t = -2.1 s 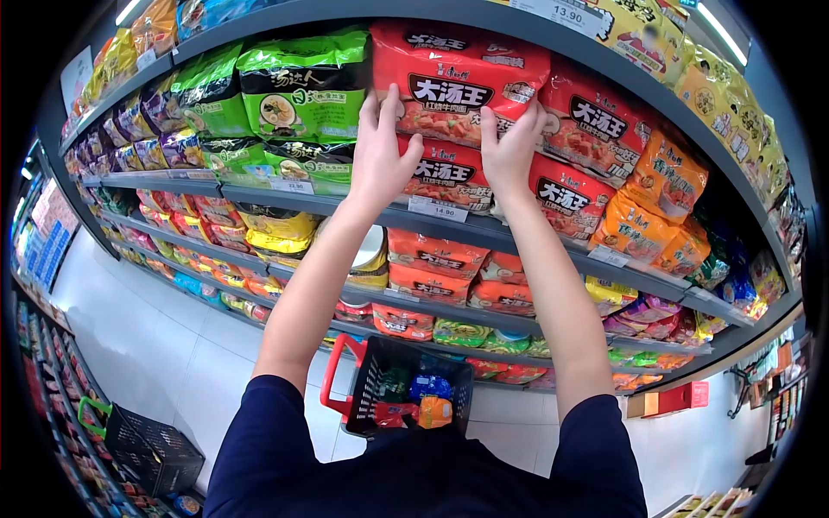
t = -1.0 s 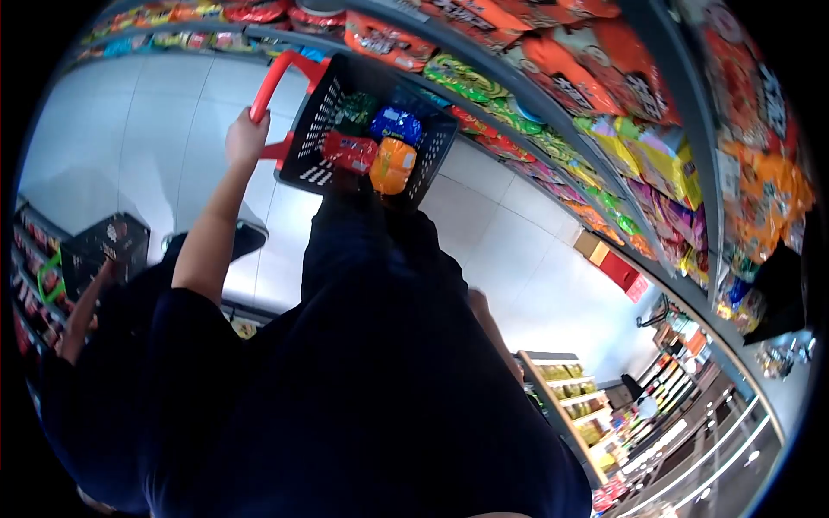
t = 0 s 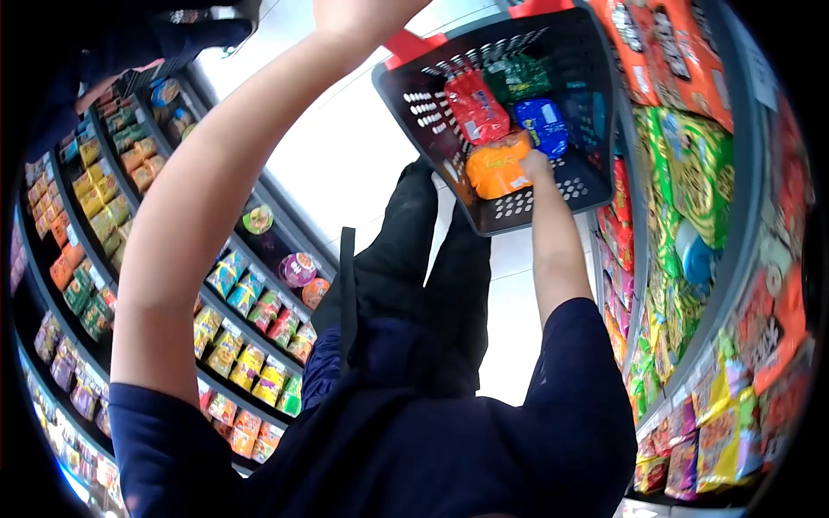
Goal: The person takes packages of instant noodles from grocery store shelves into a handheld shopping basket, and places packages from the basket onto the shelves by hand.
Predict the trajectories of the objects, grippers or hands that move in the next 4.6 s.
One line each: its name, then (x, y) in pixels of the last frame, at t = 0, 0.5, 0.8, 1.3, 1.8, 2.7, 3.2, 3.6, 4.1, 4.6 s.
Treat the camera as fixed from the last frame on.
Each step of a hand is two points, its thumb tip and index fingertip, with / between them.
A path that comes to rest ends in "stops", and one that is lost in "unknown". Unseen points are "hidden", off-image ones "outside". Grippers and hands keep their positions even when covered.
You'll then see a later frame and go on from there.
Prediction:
black shopping basket with red handle: (499, 117) (522, 130) (535, 160) (535, 160) (535, 160) (535, 160) (535, 160) (535, 160) (535, 160) (521, 150)
orange noodle multipack: (500, 166) (527, 363) (522, 515) (569, 468) outside hidden hidden hidden hidden hidden
left hand: outside (469, 31)/outside (534, 470)/(569, 426) (584, 478)/(578, 451) unknown
right hand: (520, 161)/(526, 162) (522, 405)/(533, 404) outside outside outside unknown

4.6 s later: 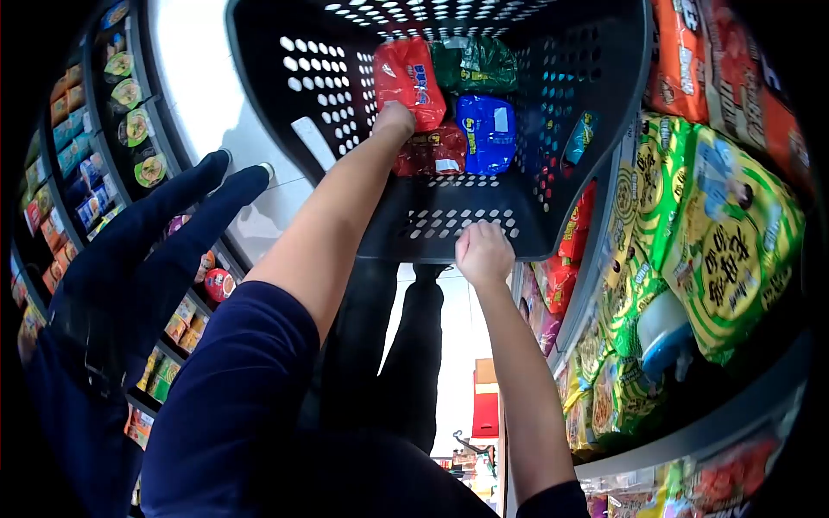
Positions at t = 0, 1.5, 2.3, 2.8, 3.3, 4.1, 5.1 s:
black shopping basket with red handle: (440, 123) (444, 91) stops
bright red BIG noodle multipack: (409, 83) outside outside outside outside (527, 502) (525, 508)
left hand: (410, 115)/(399, 117) outside outside outside outside (525, 493)/(534, 492) (396, 429)/(394, 425)
right hand: (465, 233)/(470, 234) (515, 483)/(487, 455) outside outside (458, 515)/(466, 514) (520, 493)/(525, 494) (469, 462)/(472, 457)

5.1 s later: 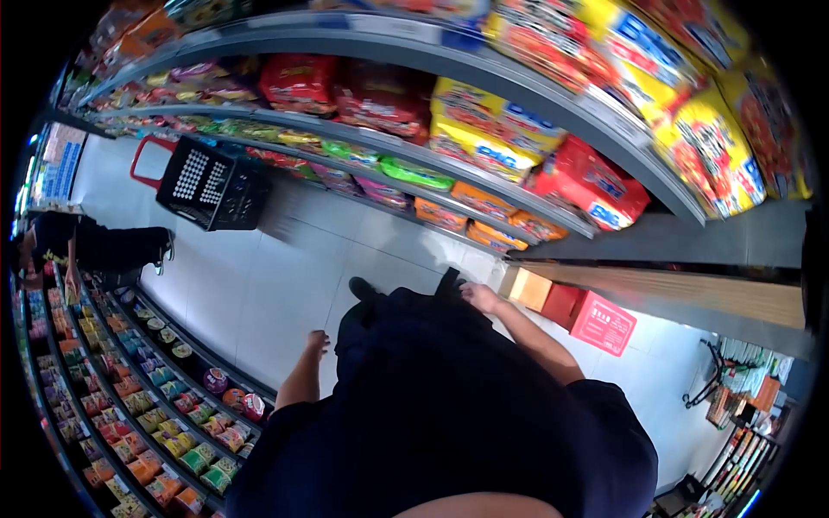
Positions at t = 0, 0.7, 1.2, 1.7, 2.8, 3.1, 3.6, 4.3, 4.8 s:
dark red noodle multipack: hidden (220, 206) (220, 206) (220, 206) (180, 185) (142, 189) (189, 180) (332, 106) (392, 81)
left hand: (325, 330)/(329, 332) (261, 321)/(265, 318) (207, 275)/(213, 276) (187, 218)/(185, 222) (190, 220)/(196, 223) (156, 169)/(164, 169) (189, 155)/(200, 165) (277, 98)/(297, 70) (326, 79)/(341, 49)
right hand: (466, 295)/(462, 288) (365, 254)/(366, 254) (266, 174)/(269, 174) (215, 181)/(217, 181) (176, 187)/(181, 186) (135, 182)/(136, 177) (201, 194)/(214, 181) (293, 159)/(326, 127) (403, 90)/(427, 82)

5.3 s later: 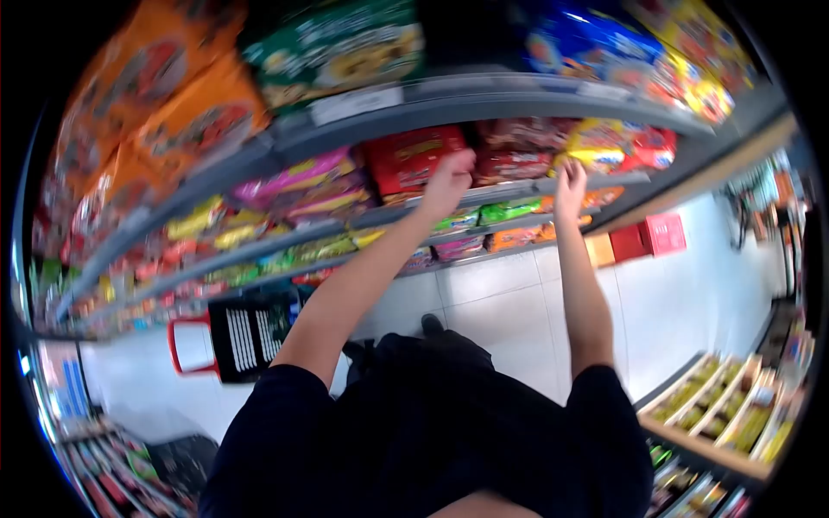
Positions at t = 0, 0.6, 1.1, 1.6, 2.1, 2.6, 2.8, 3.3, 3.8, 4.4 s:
blue noodle multipack: (299, 315) (299, 315) (299, 315) (303, 317) (268, 333) (246, 339) (269, 310) (507, 234) outside (426, 233)
left hand: (468, 183)/(470, 160) (319, 418)/(324, 419) (302, 354)/(296, 353) (320, 354)/(312, 350) (312, 362)/(306, 356) (244, 316)/(263, 304) (252, 283)/(278, 264) (451, 273)/(391, 160) (596, 40)/outside (444, 232)/(423, 196)
right hand: (559, 170)/(569, 163) (457, 329)/(461, 331) (282, 319)/(284, 318) (295, 321)/(297, 314) (274, 335)/(280, 329) (240, 361)/(247, 352) (285, 319)/(290, 311) (615, 350)/(571, 257) (712, 42)/(696, 14) (574, 333)/(563, 302)

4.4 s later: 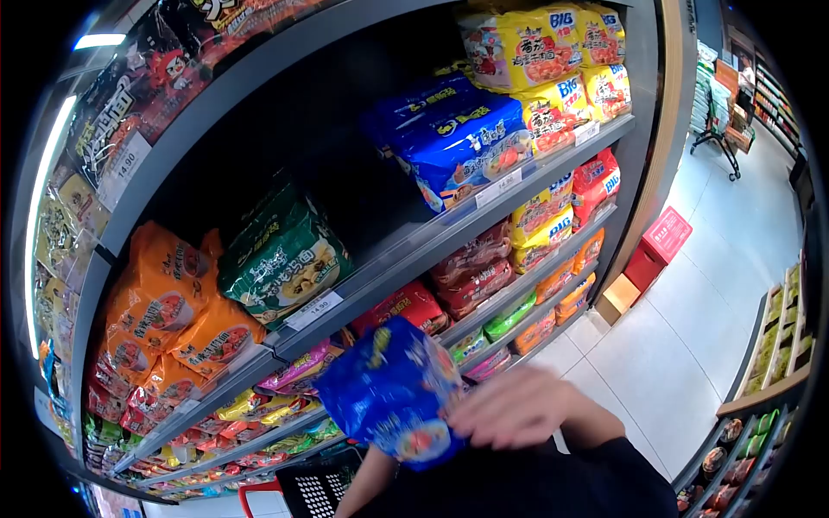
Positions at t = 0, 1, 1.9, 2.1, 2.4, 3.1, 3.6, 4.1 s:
blue noodle multipack: (391, 391) (459, 71) (439, 75) stops
left hand: (411, 384)/(392, 359) (407, 160)/(373, 125) (445, 203)/(439, 174) (438, 188)/(421, 160) (448, 196)/(435, 168) outside outside outside
right hand: (498, 436)/(472, 418) (491, 121)/(527, 93) (492, 113)/(519, 87) (497, 108)/(519, 88) (497, 111)/(517, 91) (463, 444)/(462, 441) (384, 460)/(385, 456) (350, 480)/(351, 479)

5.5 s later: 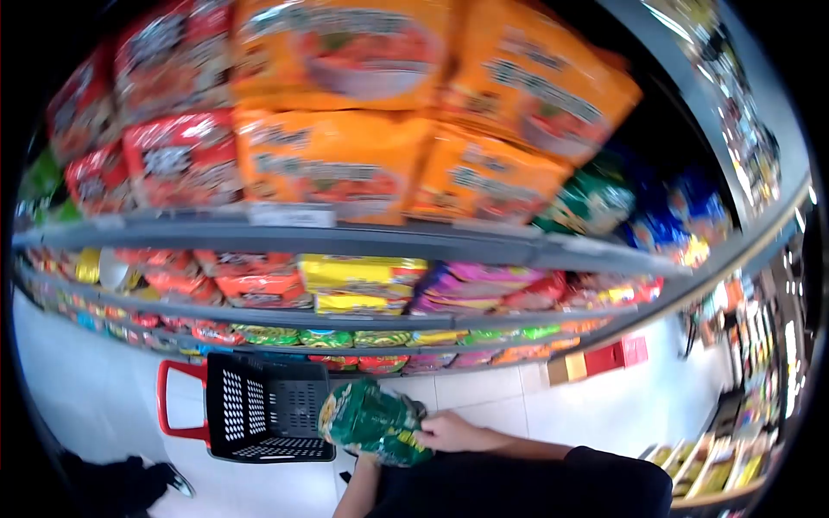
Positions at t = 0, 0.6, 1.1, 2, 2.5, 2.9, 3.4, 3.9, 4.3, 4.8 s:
dark green noodle multipack: (376, 422) (576, 288) (606, 299) (616, 154) (606, 128) (604, 133) (612, 139) (617, 140) (627, 140) (631, 142)
left hand: (372, 415)/(386, 410) (602, 299)/(611, 294) (664, 273)/(652, 248) (655, 192)/(631, 149) (637, 159)/(625, 116) (632, 148)/(626, 113) (625, 175)/(640, 151) (619, 170)/(630, 141) (608, 187)/(631, 156) (447, 402)/(446, 390)
right hand: (415, 438)/(434, 436) (664, 347)/(663, 321) (657, 308)/(658, 292) (679, 201)/(673, 185) (657, 188)/(660, 164) (646, 189)/(647, 161) (636, 194)/(646, 163) (635, 187)/(641, 159) (632, 193)/(640, 165) (613, 290)/(624, 274)

